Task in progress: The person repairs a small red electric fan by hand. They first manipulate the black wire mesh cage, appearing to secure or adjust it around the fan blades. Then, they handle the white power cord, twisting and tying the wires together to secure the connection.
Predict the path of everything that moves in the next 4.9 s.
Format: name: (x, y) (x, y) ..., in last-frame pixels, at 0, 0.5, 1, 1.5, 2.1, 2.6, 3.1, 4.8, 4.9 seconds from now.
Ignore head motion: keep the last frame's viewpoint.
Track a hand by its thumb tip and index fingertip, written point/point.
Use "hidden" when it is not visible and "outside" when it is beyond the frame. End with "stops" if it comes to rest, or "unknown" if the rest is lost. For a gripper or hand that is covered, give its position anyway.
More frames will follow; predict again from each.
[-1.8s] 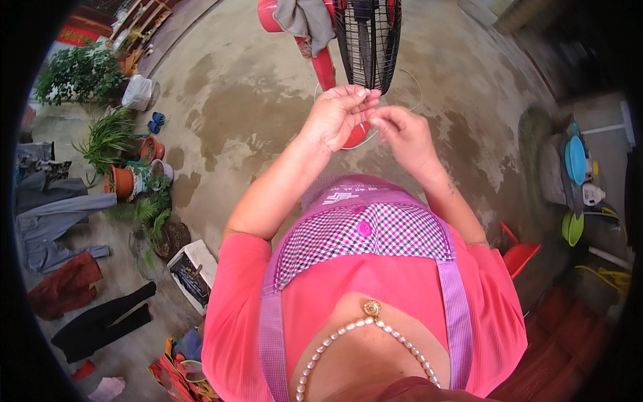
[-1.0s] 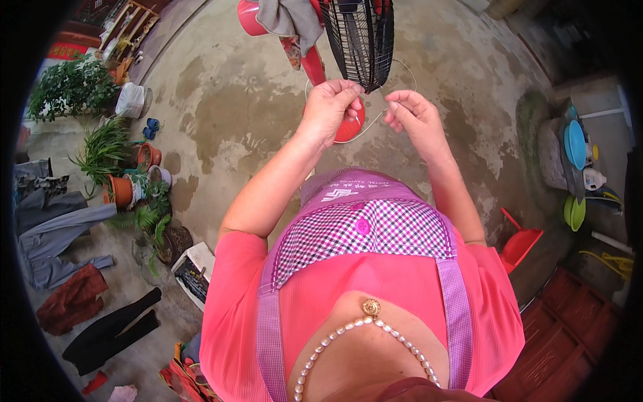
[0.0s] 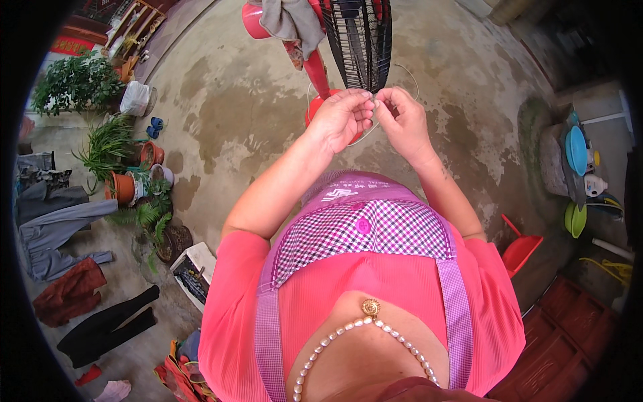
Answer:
right hand: (376, 101)/(377, 98) (373, 99)/(380, 105) (370, 105)/(372, 100) (368, 95)/(373, 87) (370, 94)/(372, 92) (362, 98)/(363, 96) (367, 95)/(372, 93) stops

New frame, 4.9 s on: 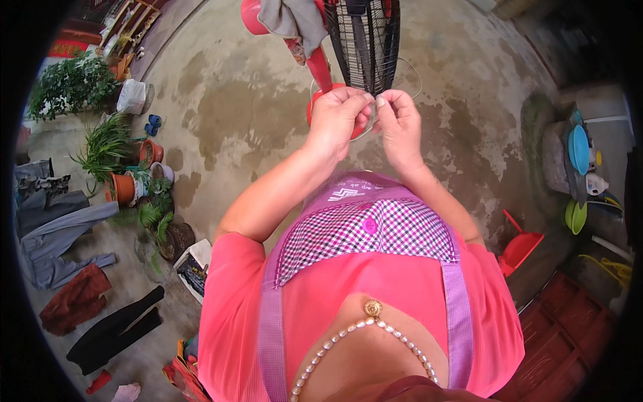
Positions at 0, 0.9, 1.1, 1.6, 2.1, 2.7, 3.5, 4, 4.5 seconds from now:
red electric fan with black wire cage: (360, 44) (357, 49) (360, 51) (365, 44) (377, 48) (367, 45) (358, 49) (363, 48) (354, 45)
left hand: (365, 93)/(368, 96) (349, 116)/(352, 105) (348, 124)/(350, 115) (358, 125)/(360, 115) (359, 106)/(363, 98) (375, 92)/(379, 94) (376, 104)/(381, 108) (371, 117)/(371, 110) (358, 94)/(365, 97)
right hand: (375, 98)/(377, 99) (345, 105)/(329, 103) (349, 106)/(334, 106) (332, 109)/(333, 115) (372, 101)/(364, 107) (386, 98)/(388, 91) (372, 111)/(369, 101) (386, 107)/(384, 98) (375, 101)/(375, 93)

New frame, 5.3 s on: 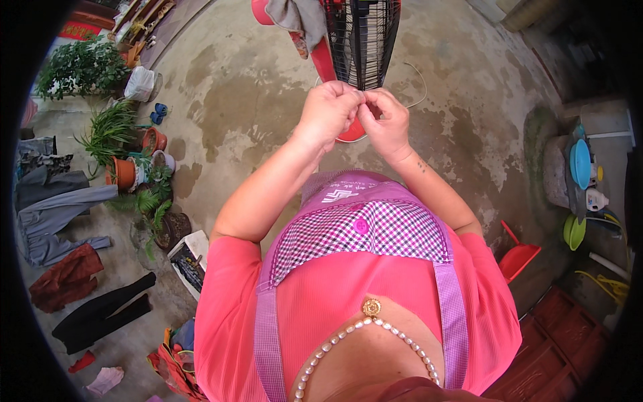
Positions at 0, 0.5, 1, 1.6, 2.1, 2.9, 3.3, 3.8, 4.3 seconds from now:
left hand: (357, 90)/(359, 98) (356, 104)/(366, 102) (358, 89)/(362, 89) (363, 99)/(367, 92) (362, 98)/(369, 95) (369, 105)/(370, 94) (372, 96)/(373, 85) (365, 100)/(373, 96) (364, 97)/(368, 98)
right hand: (358, 104)/(360, 96) (366, 103)/(372, 97) (378, 96)/(380, 91) (369, 103)/(369, 93) (364, 96)/(375, 88) (381, 98)/(373, 97) (382, 100)/(370, 99) (366, 94)/(375, 89) (379, 92)/(378, 90)

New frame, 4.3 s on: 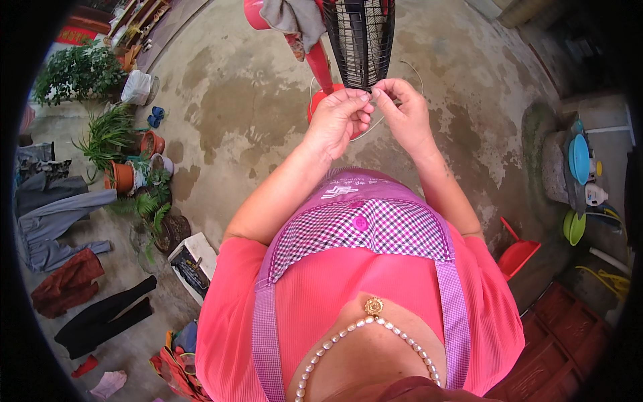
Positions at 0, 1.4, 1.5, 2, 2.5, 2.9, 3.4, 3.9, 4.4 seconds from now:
red electric fan with black wire cage: (356, 42) (356, 39) (357, 39) (353, 37) (353, 37) (354, 37) (350, 35) (355, 2) outside
left hand: (360, 95)/(364, 96) (356, 98)/(365, 89) (360, 101)/(368, 90) (354, 88)/(358, 89) (342, 77)/(333, 69) (359, 90)/(325, 56) (353, 90)/(322, 55) (368, 92)/(329, 50) (367, 85)/(327, 51)
right hand: (375, 90)/(374, 88) (372, 93)/(371, 84) (374, 94)/(370, 85) (370, 88)/(367, 78) (366, 82)/(374, 74) (365, 84)/(382, 69) (368, 84)/(379, 71) (378, 72)/(392, 40) (376, 68)/(386, 46)

